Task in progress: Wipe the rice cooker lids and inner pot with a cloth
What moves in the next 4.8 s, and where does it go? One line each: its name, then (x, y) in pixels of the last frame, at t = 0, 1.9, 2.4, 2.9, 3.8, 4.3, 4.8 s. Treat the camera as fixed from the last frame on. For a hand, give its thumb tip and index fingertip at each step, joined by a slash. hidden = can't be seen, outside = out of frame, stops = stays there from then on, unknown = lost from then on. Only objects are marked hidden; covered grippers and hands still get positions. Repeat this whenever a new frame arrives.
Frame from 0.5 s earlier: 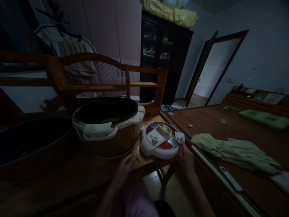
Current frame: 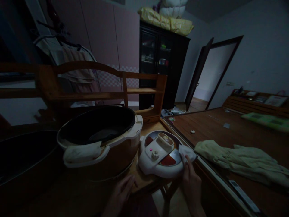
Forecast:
white wiping cloth: (186, 154) (205, 182) (207, 179) (210, 176) (166, 134) (166, 138) (189, 142)
right hand: (185, 165)/(186, 156) (217, 195)/(208, 183) unknown

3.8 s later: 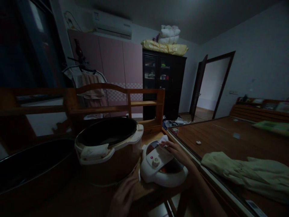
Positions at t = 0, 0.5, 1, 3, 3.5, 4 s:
white wiping cloth: (163, 141) (164, 145) (186, 149) hidden (176, 144) hidden
left hand: (134, 191)/(139, 181) (129, 182)/(134, 184) (130, 184)/(135, 183) (131, 183)/(136, 185) stops
right hand: (166, 147)/(161, 147) (176, 153)/(172, 156) (198, 152)/(194, 148) unknown

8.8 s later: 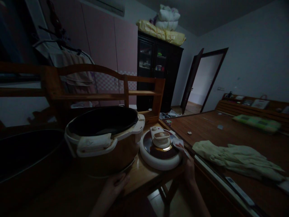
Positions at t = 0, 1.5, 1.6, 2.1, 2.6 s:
white wiping cloth: (179, 145) (150, 157) (147, 157) (153, 165) (163, 172)
right hand: (183, 153)/(179, 146) (153, 177)/(145, 157) (152, 178)/(142, 162) (165, 186)/(150, 171) (177, 186)/(162, 173)

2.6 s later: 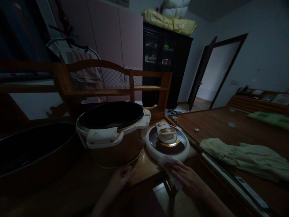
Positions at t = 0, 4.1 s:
white wiping cloth: (168, 167) (238, 184)
right hand: (182, 181)/(168, 168) (231, 195)/(234, 175)

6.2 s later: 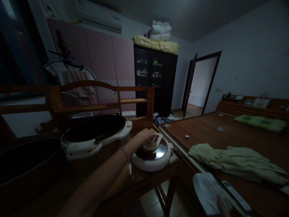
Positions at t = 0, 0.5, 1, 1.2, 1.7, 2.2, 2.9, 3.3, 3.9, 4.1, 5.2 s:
round white rice cooker lid: (152, 152) (157, 147) (156, 149) (155, 151) (153, 149) (153, 151) (151, 149) stops
white wiping cloth: (209, 192) (207, 192) (206, 193) (206, 194) (198, 191) (194, 181) (165, 150) (162, 152) (158, 154) (156, 155) (187, 154)
left hand: (152, 143)/(157, 140) (157, 139)/(163, 134) (158, 140)/(164, 137) (157, 142)/(162, 139) (152, 140)/(157, 139) (155, 139)/(158, 138) (134, 164)/(136, 166) unknown
right hand: (213, 192)/(213, 185) (213, 192)/(213, 187) (212, 194)/(215, 191) (211, 194)/(213, 189) (204, 190)/(202, 185) (200, 182)/(198, 177) (162, 159)/(158, 147) (159, 163)/(155, 150) (157, 166)/(151, 154) (158, 167)/(151, 157) (193, 158)/(190, 151)

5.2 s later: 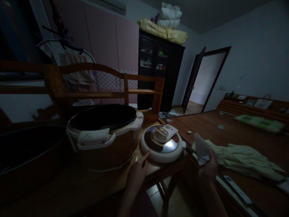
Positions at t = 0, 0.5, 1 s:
white wiping cloth: (202, 149) (171, 140) (171, 147)
right hand: (210, 154)/(205, 147) (173, 150)/(168, 141) (176, 156)/(168, 149)

